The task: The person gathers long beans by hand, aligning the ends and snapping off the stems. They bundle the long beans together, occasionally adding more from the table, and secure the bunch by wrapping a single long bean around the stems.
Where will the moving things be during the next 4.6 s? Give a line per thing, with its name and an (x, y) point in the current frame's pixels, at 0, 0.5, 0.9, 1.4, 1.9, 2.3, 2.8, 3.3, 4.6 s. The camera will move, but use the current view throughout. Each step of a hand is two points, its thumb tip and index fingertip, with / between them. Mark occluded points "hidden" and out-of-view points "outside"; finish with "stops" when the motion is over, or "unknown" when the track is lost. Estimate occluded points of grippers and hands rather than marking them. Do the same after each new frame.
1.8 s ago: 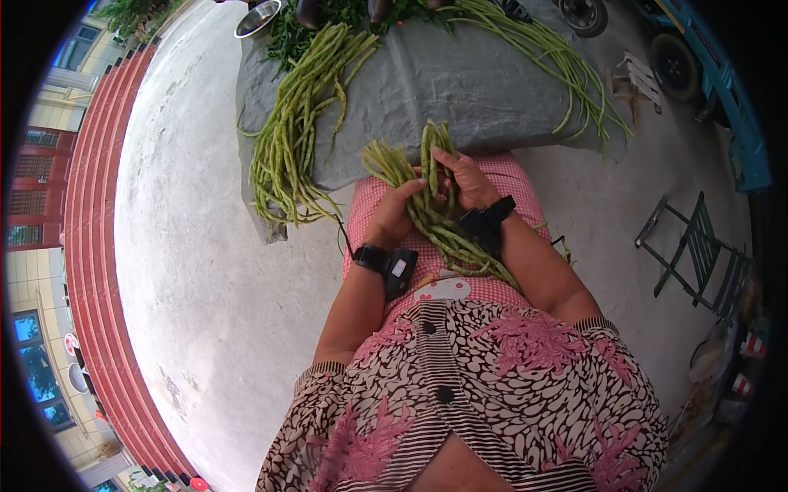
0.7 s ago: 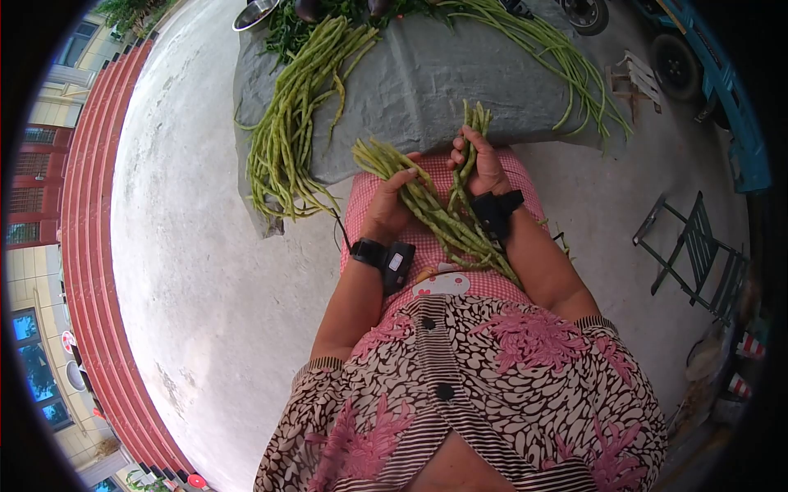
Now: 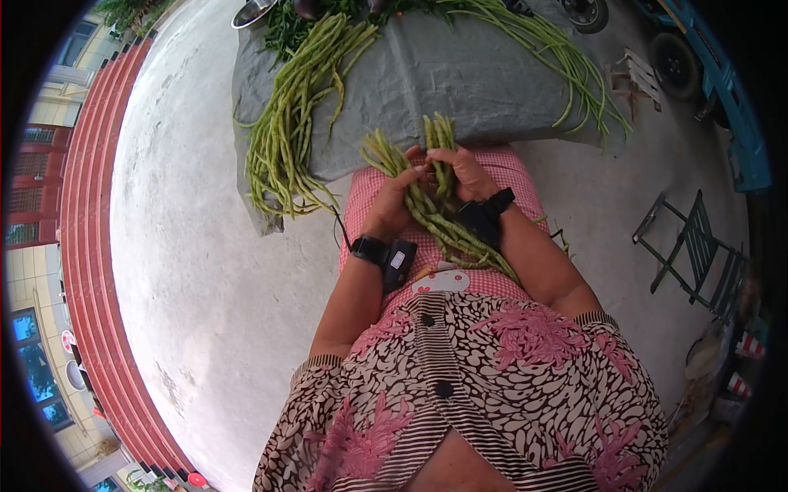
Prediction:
left hand: (418, 169)/(418, 149) (426, 176)/(408, 143) (418, 174)/(417, 149) (415, 167)/(414, 156) (420, 167)/(428, 158) (423, 171)/(427, 160) (425, 174)/(430, 160) (413, 165)/(426, 162) (427, 173)/(434, 167)
right hand: (432, 149)/(425, 150) (428, 154)/(422, 150) (433, 154)/(425, 149) (447, 143)/(443, 150) (437, 146)/(429, 151) (442, 145)/(419, 153) (433, 154)/(427, 156) (444, 144)/(439, 151) (440, 148)/(433, 151)

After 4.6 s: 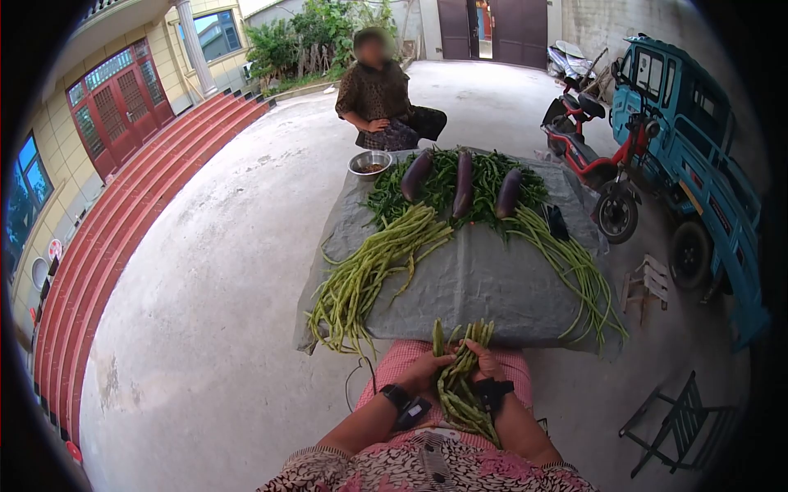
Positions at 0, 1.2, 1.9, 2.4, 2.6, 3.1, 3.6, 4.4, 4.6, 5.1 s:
left hand: (453, 357)/(460, 354) (454, 357)/(454, 357) (451, 357)/(451, 353) (453, 354)/(452, 352) (453, 353)/(453, 350) (450, 349)/(451, 346) (450, 347)/(454, 344) stops
right hand: (469, 342)/(462, 343) (466, 344)/(458, 344) (470, 344)/(464, 337) (469, 341)/(460, 333) (467, 340)/(454, 336) (462, 341)/(446, 338) (456, 344)/(443, 342) (460, 342)/(448, 342) (461, 344)/(453, 344) (459, 346)/(455, 342)

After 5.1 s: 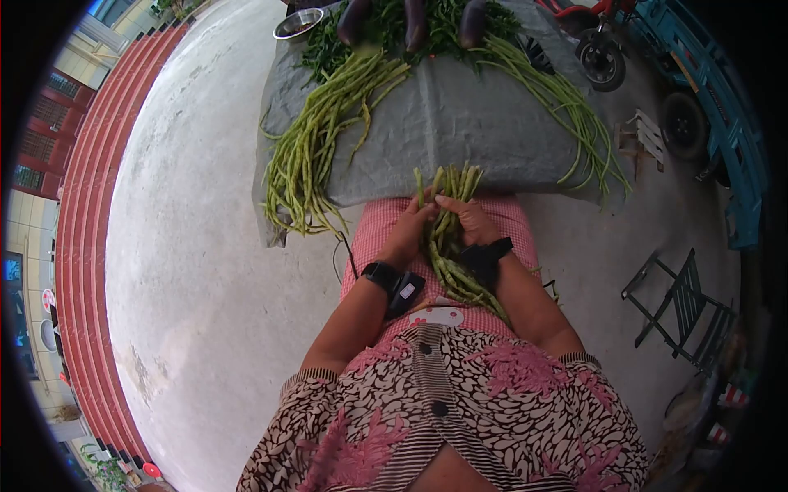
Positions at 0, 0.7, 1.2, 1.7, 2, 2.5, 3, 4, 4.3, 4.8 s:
bundle of green long beans: (446, 251) (447, 250) (443, 251) (435, 253) (434, 253) (434, 259) (432, 261) (452, 238) (464, 248) (440, 238)
left hand: (433, 205)/(433, 190) (425, 196)/(427, 189) (423, 194)/(415, 185) (428, 194)/(438, 196) (422, 195)/(433, 189) (438, 207)/(437, 196) (426, 205)/(431, 195) (381, 165)/(386, 173) (396, 191)/(398, 195) (388, 188)/(396, 191)
right hand: (442, 199)/(437, 195) (447, 196)/(443, 196) (433, 208)/(429, 199) (427, 222)/(419, 204) (423, 224)/(414, 203) (417, 231)/(411, 206) (407, 241)/(410, 194) (524, 289)/(501, 274) (558, 262)/(564, 246) (427, 240)/(434, 233)

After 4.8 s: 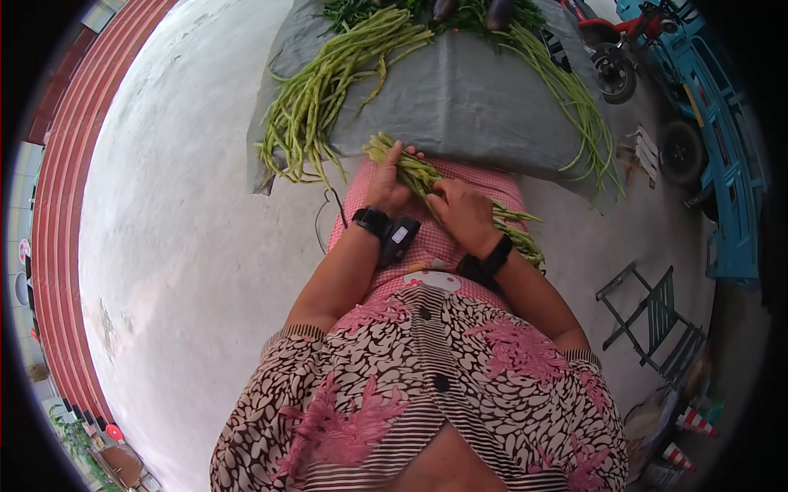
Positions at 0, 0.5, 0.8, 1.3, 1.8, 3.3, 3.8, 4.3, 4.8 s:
left hand: (397, 142)/(405, 147) (403, 143)/(410, 148) (403, 142)/(411, 148) (403, 140)/(408, 147) (399, 136)/(406, 139) (401, 138)/(408, 139) (409, 141)/(417, 136) (412, 142)/(427, 142) (412, 146)/(427, 146)
right hand: (431, 198)/(439, 193) (435, 178)/(443, 170) (445, 172)/(440, 174) (484, 232)/(495, 228) (457, 187)/(456, 177) (437, 162)/(438, 152) (443, 139)/(437, 141) (431, 160)/(437, 156) (449, 147)/(449, 152)

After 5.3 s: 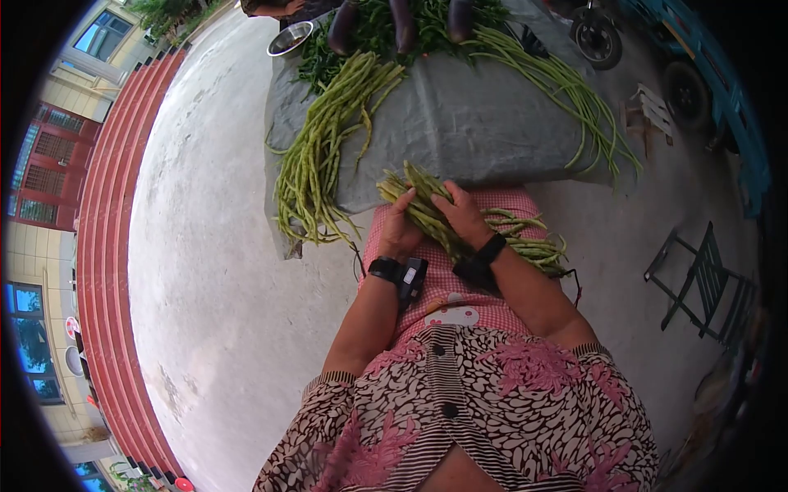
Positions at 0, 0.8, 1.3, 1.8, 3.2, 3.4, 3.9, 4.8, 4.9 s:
left hand: (411, 191)/(421, 182) (414, 195)/(415, 177) (416, 196)/(425, 175) (414, 194)/(417, 180) (414, 192)/(421, 185) (416, 191)/(428, 188) (414, 197)/(418, 187) (424, 194)/(433, 192) (424, 193)/(431, 193)
right hand: (434, 195)/(435, 191) (444, 183)/(440, 183) (428, 201)/(424, 194) (441, 189)/(438, 183) (431, 201)/(426, 190) (425, 208)/(421, 195) (442, 196)/(438, 194) (434, 213)/(430, 199) (435, 213)/(431, 199)

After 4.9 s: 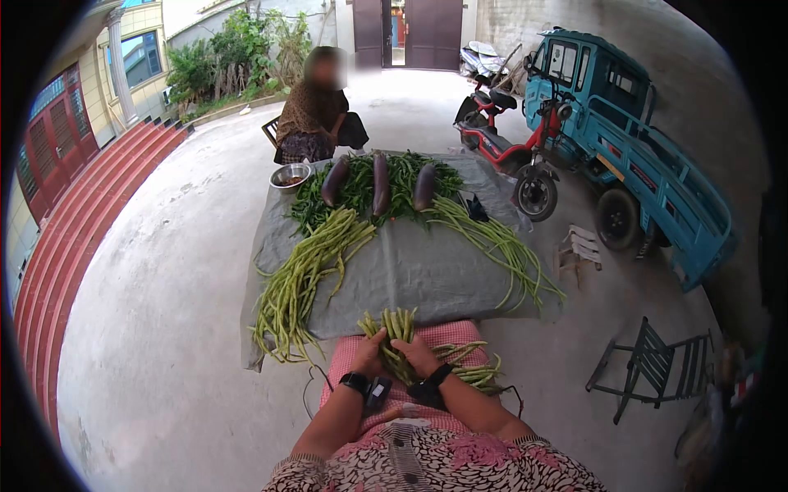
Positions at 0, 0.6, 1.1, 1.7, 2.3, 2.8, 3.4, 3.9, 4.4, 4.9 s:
bundle of green long beans: (404, 365) (411, 367) (407, 372) (415, 363) (413, 362) (415, 361) (417, 358) (442, 340) (412, 361) (411, 362)
left hand: (383, 329)/(389, 329) (385, 329)/(390, 329) (388, 330)/(394, 328) (380, 326)/(385, 318) (388, 327)/(391, 323) (367, 321)/(381, 326) (368, 318)/(384, 319) (370, 318)/(384, 312) stops
right hand: (392, 343)/(389, 333) (399, 340)/(396, 333) (393, 344)/(388, 332) (409, 325)/(404, 329) (392, 331)/(385, 323) (399, 333)/(392, 326) (406, 327)/(401, 331) (426, 305)/(425, 300) (390, 336)/(386, 329) (395, 336)/(390, 330)

